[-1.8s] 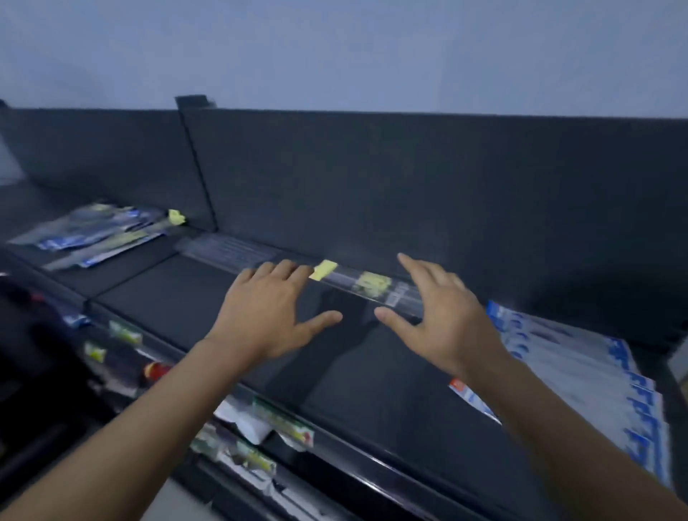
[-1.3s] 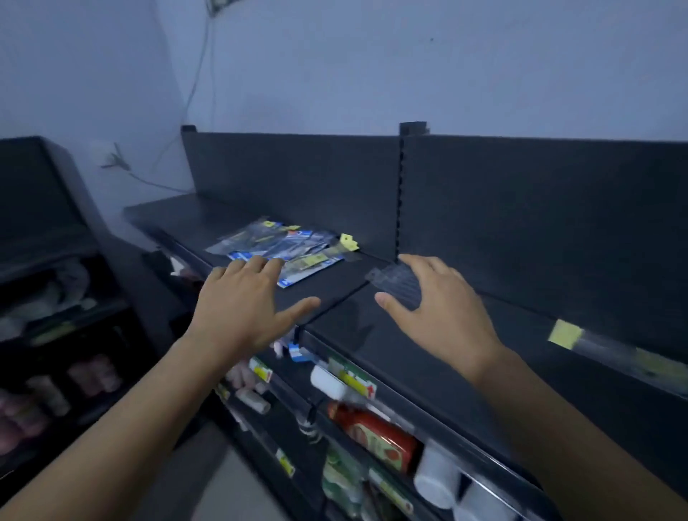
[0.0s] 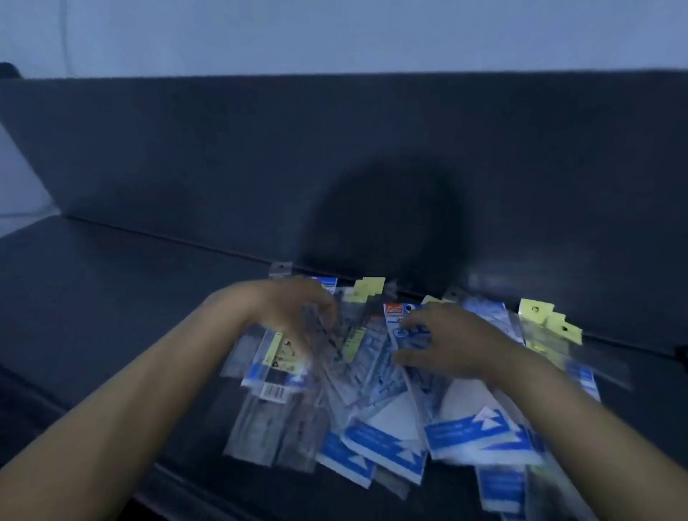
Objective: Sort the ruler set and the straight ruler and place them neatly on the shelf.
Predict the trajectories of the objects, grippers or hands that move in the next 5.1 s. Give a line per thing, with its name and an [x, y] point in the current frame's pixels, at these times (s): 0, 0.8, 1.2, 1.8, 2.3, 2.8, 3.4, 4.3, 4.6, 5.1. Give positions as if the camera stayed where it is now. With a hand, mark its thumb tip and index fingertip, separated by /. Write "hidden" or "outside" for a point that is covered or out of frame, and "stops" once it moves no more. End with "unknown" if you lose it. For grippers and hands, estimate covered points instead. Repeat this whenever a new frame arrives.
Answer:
blue-and-white packaged triangle ruler set: [446, 387] [436, 364] [606, 429] outside outside hidden hidden hidden hidden hidden
clear straight ruler in plain sleeve: [328, 354] [349, 308] [528, 270] outside outside stops
left hand: [309, 361]/[329, 329] [331, 317]/[332, 305] [522, 279]/[531, 277] outside outside unknown
right hand: [388, 354]/[399, 328] [431, 367]/[466, 361] [658, 446]/[650, 438] outside outside unknown

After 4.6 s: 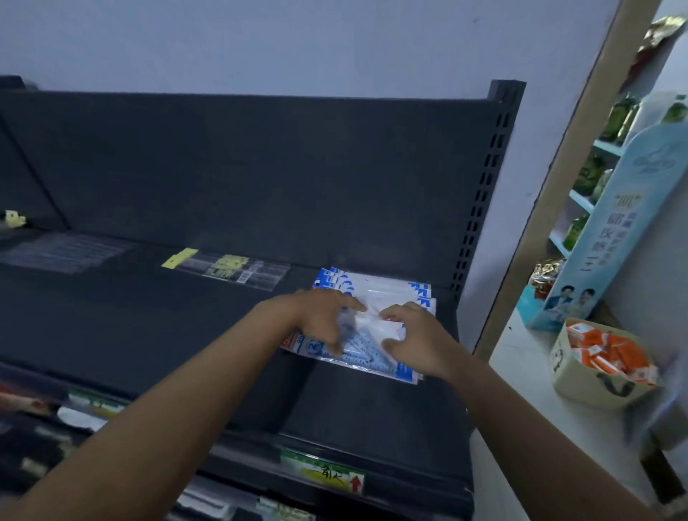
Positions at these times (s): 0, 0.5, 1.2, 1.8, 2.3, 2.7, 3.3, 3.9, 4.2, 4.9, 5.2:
clear straight ruler in plain sleeve: hidden hidden hidden hidden hidden hidden outside outside outside [56, 267] [44, 268]
left hand: [339, 352]/[366, 304] [207, 302]/[191, 252] outside outside outside outside outside outside outside [34, 260]/[44, 251] outside
right hand: [386, 341]/[379, 311] [240, 290]/[263, 245] outside outside outside outside outside outside outside outside outside

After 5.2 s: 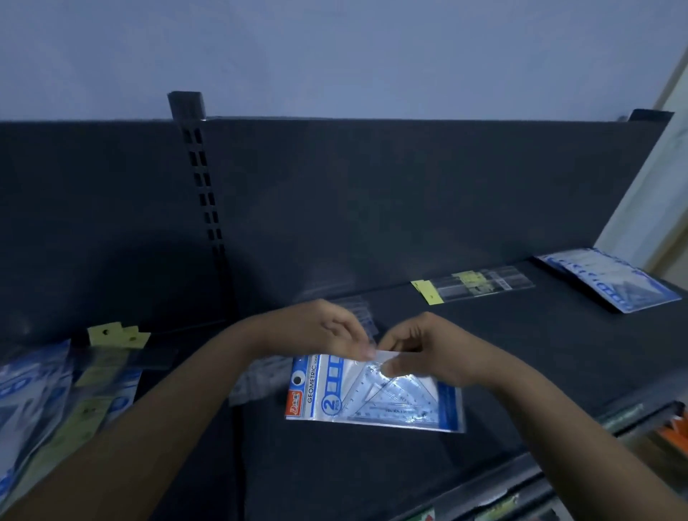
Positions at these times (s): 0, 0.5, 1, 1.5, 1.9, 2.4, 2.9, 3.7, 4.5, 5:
blue-and-white packaged triangle ruler set: [375, 390] [504, 328] [685, 324] [673, 298] [637, 298] [643, 296] stops
left hand: [377, 355]/[368, 352] [498, 318]/[491, 318] [677, 313]/[650, 312] [657, 293]/[651, 284] [627, 296]/[602, 281] [653, 277]/[610, 271] [671, 371]/[594, 382] unknown
right hand: [379, 370]/[377, 367] [541, 322]/[557, 326] outside [681, 281]/[678, 283] [647, 287]/[653, 279] [668, 275]/[640, 256] outside/[649, 295] outside outside outside

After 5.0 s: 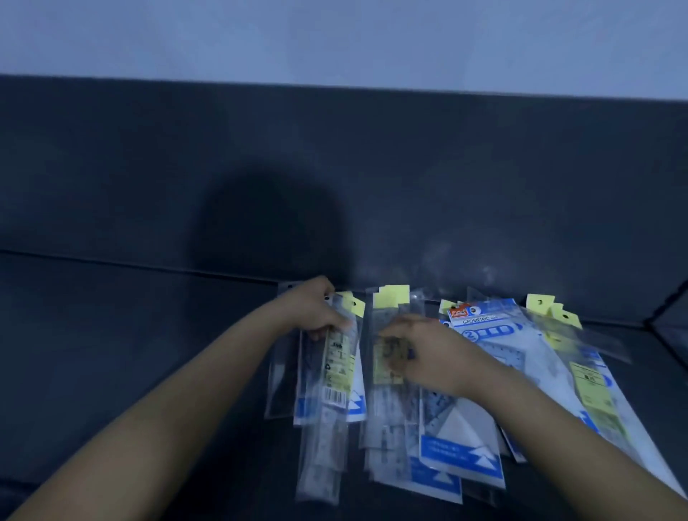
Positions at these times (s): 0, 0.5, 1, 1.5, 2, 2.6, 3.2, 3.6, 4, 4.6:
straight ruler in yellow-labelled sleeve: [340, 358] [336, 285] [355, 323] [350, 292] [481, 313] outside outside outside outside outside
clear straight ruler in plain sleeve: hidden hidden hidden [398, 364] [521, 382] outside outside stops
left hand: [348, 328]/[335, 296] [329, 266]/[288, 206] [374, 329]/[371, 333] [337, 284]/[350, 290] [472, 305]/[480, 308] outside outside outside outside outside
right hand: [388, 358]/[375, 338] [341, 334]/[356, 329] [388, 343]/[421, 362] [399, 359]/[424, 363] [586, 403]/[576, 399] outside outside outside outside outside

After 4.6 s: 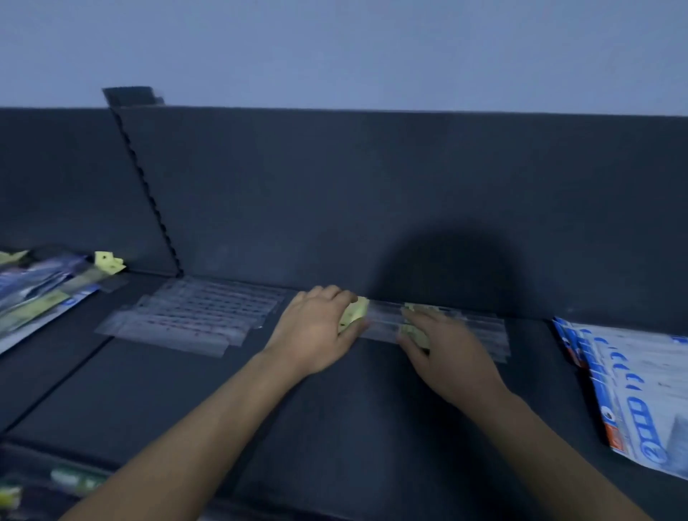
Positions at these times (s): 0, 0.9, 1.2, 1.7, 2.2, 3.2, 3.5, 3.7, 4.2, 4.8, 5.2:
blue-and-white packaged triangle ruler set: outside outside outside [0, 301] outside outside [66, 297] [184, 332] [295, 291] [413, 310] outside
straight ruler in yellow-labelled sleeve: [30, 307] [30, 307] [30, 307] [49, 308] [14, 302] [50, 340] [148, 402] [239, 435] [385, 363] [420, 344] [420, 344]
left hand: [369, 316]/[358, 297] outside outside outside/[57, 278] outside/[12, 288] [24, 242]/[36, 241] [111, 281]/[111, 281] [215, 305]/[218, 310] [312, 269]/[312, 277] [427, 288]/[431, 300] outside
right hand: [397, 330]/[400, 302] outside outside/[13, 316] [11, 306]/[69, 304] outside [27, 377]/[36, 369] [170, 426]/[158, 422] [285, 459]/[266, 454] [432, 372]/[427, 370] [499, 347]/[503, 292] outside

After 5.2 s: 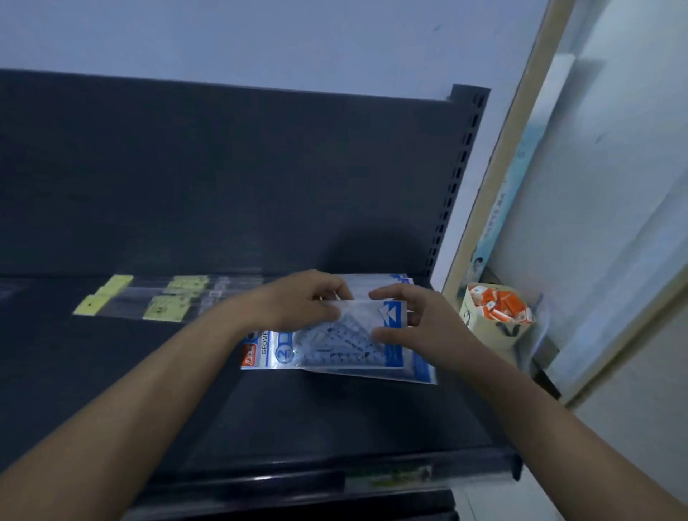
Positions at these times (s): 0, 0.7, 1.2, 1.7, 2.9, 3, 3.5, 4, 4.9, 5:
blue-and-white packaged triangle ruler set: [325, 335] [361, 369] stops
left hand: [338, 311]/[351, 311] [302, 345]/[280, 309] outside outside outside outside outside outside outside outside
right hand: [370, 333]/[367, 298] [321, 346]/[317, 301] outside outside outside outside outside outside outside outside

